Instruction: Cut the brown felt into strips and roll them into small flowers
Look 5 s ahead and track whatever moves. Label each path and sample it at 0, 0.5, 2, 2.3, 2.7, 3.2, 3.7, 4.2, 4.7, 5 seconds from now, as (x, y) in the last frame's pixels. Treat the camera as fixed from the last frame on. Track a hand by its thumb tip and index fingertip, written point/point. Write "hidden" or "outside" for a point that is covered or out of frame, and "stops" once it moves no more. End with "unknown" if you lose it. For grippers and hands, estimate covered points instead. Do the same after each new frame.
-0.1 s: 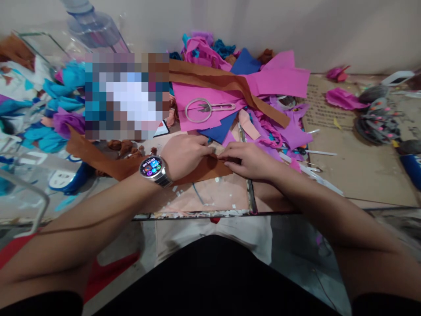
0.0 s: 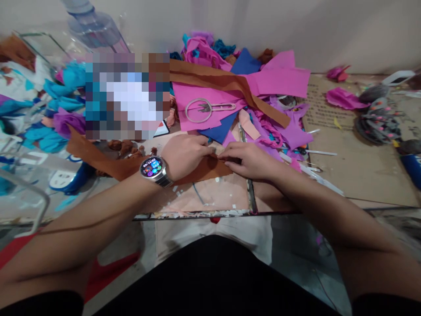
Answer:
left hand: (207, 150)/(211, 153) (205, 149)/(211, 153) (206, 151)/(210, 155) (199, 144)/(203, 147) (209, 158)/(210, 159) (207, 158)/(206, 157) (205, 155)/(201, 157) (204, 154)/(203, 157) (201, 152)/(202, 156) (201, 149)/(205, 152)
right hand: (227, 161)/(216, 161) (231, 161)/(217, 160) (232, 162)/(217, 165) (232, 162)/(218, 165) (232, 161)/(218, 165) (231, 161)/(218, 165) (233, 163)/(222, 165) (238, 156)/(230, 162) (235, 162)/(220, 166) (235, 162)/(224, 168)

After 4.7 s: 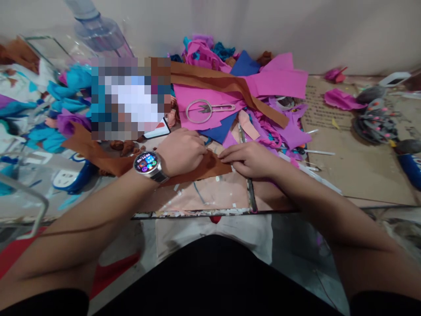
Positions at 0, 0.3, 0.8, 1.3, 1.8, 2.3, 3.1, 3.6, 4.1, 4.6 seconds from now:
left hand: (202, 151)/(203, 155) (202, 149)/(206, 151) (207, 150)/(204, 151) (209, 151)/(212, 153) (210, 149)/(209, 149) (209, 149)/(209, 151) (212, 147)/(210, 150) (218, 151)/(218, 151) (212, 141)/(211, 145) (218, 148)/(217, 146)
right hand: (235, 162)/(220, 166) (235, 162)/(224, 167) (228, 159)/(217, 153) (221, 163)/(217, 156) (221, 163)/(217, 157) (222, 162)/(217, 156) (228, 148)/(221, 150) (221, 155)/(220, 154) (224, 150)/(226, 155) (223, 153)/(224, 157)

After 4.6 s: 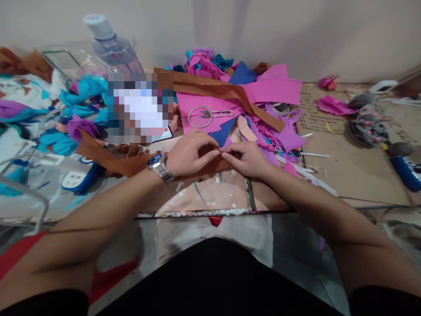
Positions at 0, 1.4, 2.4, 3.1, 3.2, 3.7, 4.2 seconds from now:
left hand: (217, 151)/(217, 149) (218, 151)/(219, 155) (218, 151)/(218, 153) (216, 148)/(216, 150) (213, 144)/(213, 147) (205, 135)/(207, 136) (213, 145)/(211, 148)
right hand: (223, 155)/(223, 159) (223, 153)/(219, 153) (223, 152)/(220, 152) (222, 151)/(223, 152) (222, 150)/(224, 151) (223, 148)/(225, 148) (225, 146)/(223, 151)

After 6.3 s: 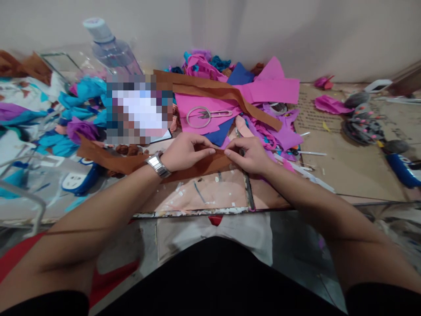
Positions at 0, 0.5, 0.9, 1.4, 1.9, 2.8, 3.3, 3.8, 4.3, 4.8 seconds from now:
right hand: (224, 153)/(226, 156) (222, 153)/(223, 155) (226, 149)/(226, 151) (221, 157)/(217, 146) (221, 154)/(217, 152) (222, 152)/(218, 151) (222, 151)/(219, 152) (223, 149)/(221, 149) stops

